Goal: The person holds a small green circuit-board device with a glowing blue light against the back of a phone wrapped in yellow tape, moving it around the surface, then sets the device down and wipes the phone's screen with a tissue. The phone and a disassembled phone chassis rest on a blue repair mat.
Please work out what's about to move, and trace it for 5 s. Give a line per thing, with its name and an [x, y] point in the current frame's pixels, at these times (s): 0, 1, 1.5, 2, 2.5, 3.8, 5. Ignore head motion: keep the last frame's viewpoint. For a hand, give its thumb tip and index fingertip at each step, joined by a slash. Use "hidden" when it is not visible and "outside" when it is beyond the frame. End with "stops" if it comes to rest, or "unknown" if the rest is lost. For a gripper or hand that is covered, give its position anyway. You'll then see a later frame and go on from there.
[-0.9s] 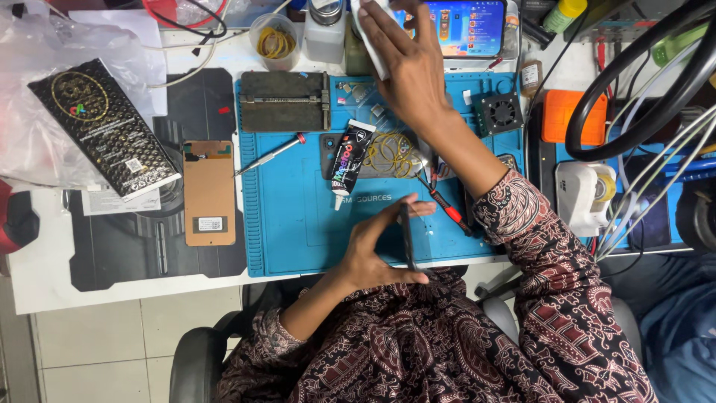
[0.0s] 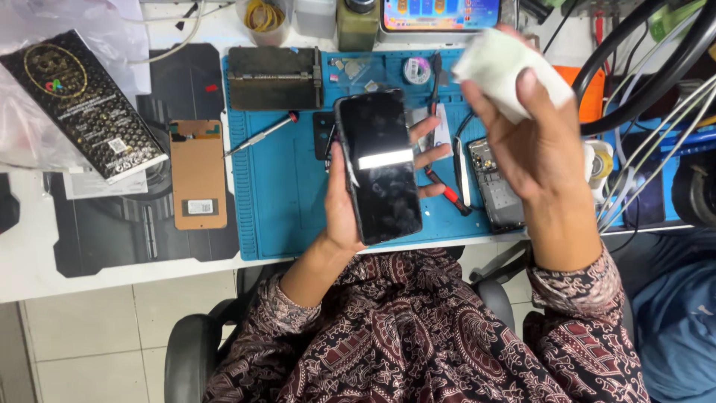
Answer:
black smartphone: [379, 167] [442, 241] [444, 248] [448, 245] [452, 239] [434, 209] [434, 226]
white tissue: [509, 76] [588, 231] [533, 242] [508, 231] [475, 264] [437, 272] [470, 263]
left hand: [330, 139]/[406, 109] [454, 248]/[468, 202] [459, 260]/[466, 193] [463, 240]/[471, 187] [469, 233]/[466, 145] [450, 201]/[446, 119] [450, 221]/[430, 127]
right hand: [525, 76]/[504, 47] [550, 194]/[559, 194] [521, 232]/[518, 213] [492, 260]/[487, 258] [480, 271]/[467, 271] [504, 197]/[477, 196] [469, 308]/[457, 279]

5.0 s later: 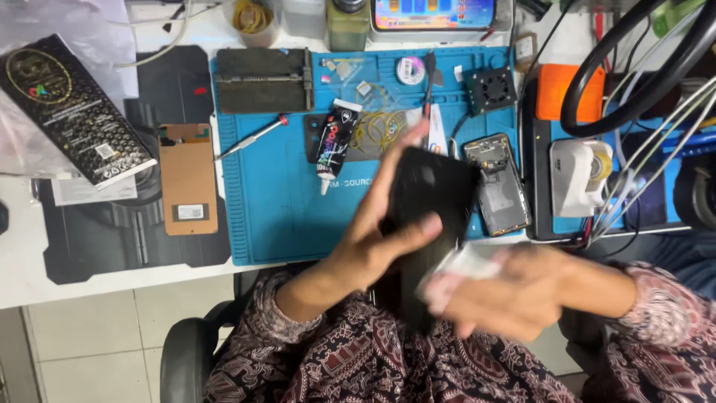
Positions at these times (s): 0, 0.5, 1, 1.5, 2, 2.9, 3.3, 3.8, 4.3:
black smartphone: [425, 233] [430, 248] [419, 226] [428, 248] [425, 237] [405, 229] [409, 231] [382, 214] [353, 204]
white tissue: [464, 269] [509, 201] [448, 282] [494, 189] [447, 283] [455, 223] [452, 193] [428, 206] [403, 208]
left hand: [441, 227]/[421, 130] [445, 238]/[426, 140] [433, 217]/[415, 128] [442, 231]/[438, 142] [440, 224]/[427, 137] [388, 219]/[346, 154] [392, 220]/[350, 158] [373, 202]/[328, 148] [346, 193]/[300, 141]
right hand: [464, 315]/[451, 286] [468, 291]/[467, 246] [448, 317]/[434, 283] [480, 235]/[478, 186] [438, 327]/[427, 286] [428, 313]/[434, 219] [418, 307]/[442, 198] [399, 310]/[418, 206] [383, 311]/[392, 203]

